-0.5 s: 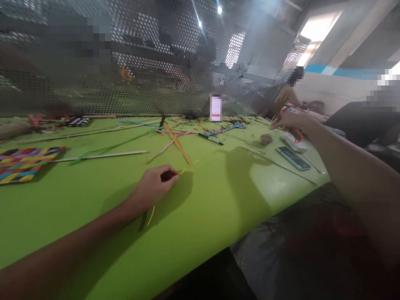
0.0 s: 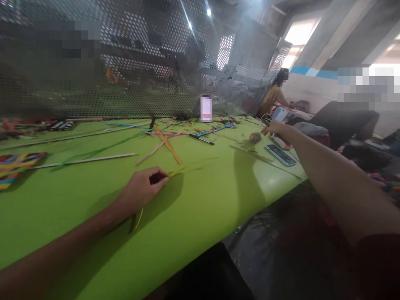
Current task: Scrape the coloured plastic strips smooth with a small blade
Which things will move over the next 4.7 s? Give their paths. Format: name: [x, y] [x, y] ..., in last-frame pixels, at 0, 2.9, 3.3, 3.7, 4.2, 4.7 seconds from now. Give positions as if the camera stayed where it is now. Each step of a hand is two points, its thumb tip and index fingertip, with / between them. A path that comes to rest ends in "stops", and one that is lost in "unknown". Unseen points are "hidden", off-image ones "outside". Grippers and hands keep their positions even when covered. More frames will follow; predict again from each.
yellow plastic strip: [171, 175] [159, 180] [154, 185] [170, 151] [168, 153] [177, 142]
small blade with orange handle: hidden [192, 154] [193, 160] [193, 148] [202, 139] [220, 136]
right hand: [262, 125]/[262, 130] [189, 159]/[191, 160] [196, 169]/[194, 168] [190, 151]/[187, 152] [192, 150]/[195, 149] [203, 131]/[209, 132]

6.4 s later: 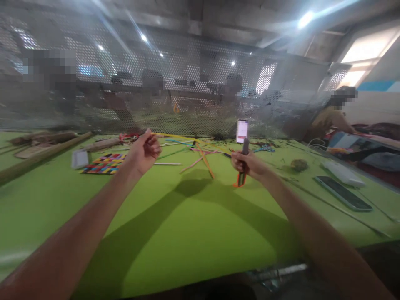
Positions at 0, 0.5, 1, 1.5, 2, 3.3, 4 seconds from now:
yellow plastic strip: [189, 139] [188, 152] [185, 159] [186, 155] [183, 159] [178, 155] [182, 157]
small blade with orange handle: [244, 163] [216, 169] [215, 171] [215, 172] [212, 178] [220, 175] [211, 181]
left hand: [158, 129]/[154, 138] [204, 170]/[202, 170] [207, 173]/[204, 175] [206, 169]/[203, 170] [209, 178]/[205, 176] [208, 176]/[207, 178] [215, 180]/[210, 188]
right hand: [231, 157]/[239, 161] [198, 166]/[207, 171] [199, 180]/[207, 182] [206, 173]/[217, 179] [210, 177]/[212, 182] [210, 170]/[215, 182] [211, 179]/[209, 183]

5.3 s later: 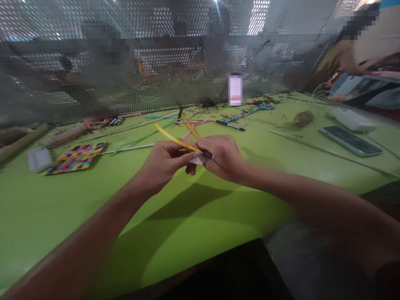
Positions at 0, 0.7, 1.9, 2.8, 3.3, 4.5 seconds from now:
left hand: [201, 154]/[201, 164] [201, 156]/[203, 163] [209, 156]/[199, 167] [207, 158]/[198, 170] [209, 161]/[197, 173] [200, 163]/[196, 165]
right hand: [203, 155]/[204, 159] [202, 155]/[201, 159] [200, 155]/[202, 162] [200, 155]/[200, 161] [200, 156]/[196, 161] [197, 150]/[202, 153]

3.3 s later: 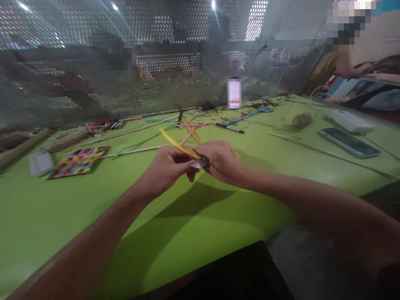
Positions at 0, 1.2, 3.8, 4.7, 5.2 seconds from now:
yellow plastic strip: [173, 142] [177, 138] [199, 150] [182, 144] [184, 150]
small blade with orange handle: [203, 161] [206, 155] [329, 92] [223, 171] [221, 178]
left hand: [209, 163]/[197, 176] [200, 166]/[196, 168] [220, 191]/[214, 193] [216, 171]/[216, 176] [218, 175]/[218, 181]
right hand: [200, 159]/[196, 164] [197, 152]/[202, 155] [328, 91]/[330, 97] [212, 167]/[220, 171] [209, 170]/[222, 177]

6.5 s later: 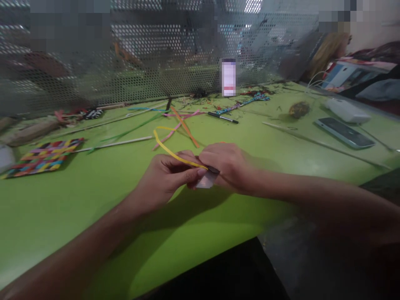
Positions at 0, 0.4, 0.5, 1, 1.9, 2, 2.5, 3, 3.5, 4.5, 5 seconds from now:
yellow plastic strip: [160, 143] [159, 143] [158, 143] [158, 142] [161, 139] [162, 139] [164, 141] [162, 141] [161, 134] [182, 135] [188, 135]
small blade with orange handle: [211, 172] [211, 173] [211, 172] [211, 172] [210, 173] [210, 173] [208, 174] [207, 168] [208, 155] [212, 162] [212, 149]
left hand: [206, 171]/[205, 180] [207, 172]/[208, 177] [207, 173]/[209, 177] [207, 172]/[208, 176] [206, 174]/[211, 179] [206, 174]/[210, 180] [205, 176]/[203, 187] [207, 171]/[203, 179] [202, 160]/[194, 169] [199, 164]/[197, 170] [205, 179]/[199, 185]
right hand: [197, 166]/[205, 172] [197, 165]/[204, 171] [197, 165]/[204, 171] [196, 167]/[206, 172] [197, 166]/[206, 173] [196, 167]/[207, 173] [196, 164]/[200, 170] [202, 165]/[205, 170] [200, 156]/[201, 158] [202, 156]/[206, 164] [201, 149]/[208, 151]

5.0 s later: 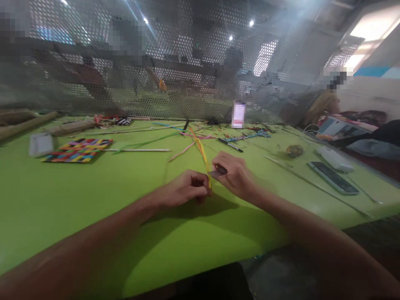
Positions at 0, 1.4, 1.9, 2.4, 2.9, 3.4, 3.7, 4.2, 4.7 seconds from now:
yellow plastic strip: [204, 156] [227, 199] [223, 192] [216, 176] [199, 145] [191, 150] [192, 150] [192, 152] [191, 155]
small blade with orange handle: [220, 170] hidden hidden hidden [220, 154] [215, 178] stops
left hand: [211, 194]/[206, 199] [209, 254]/[209, 260] [215, 243]/[210, 247] [222, 214]/[213, 217] [214, 166]/[208, 178] [212, 174]/[211, 181] stops

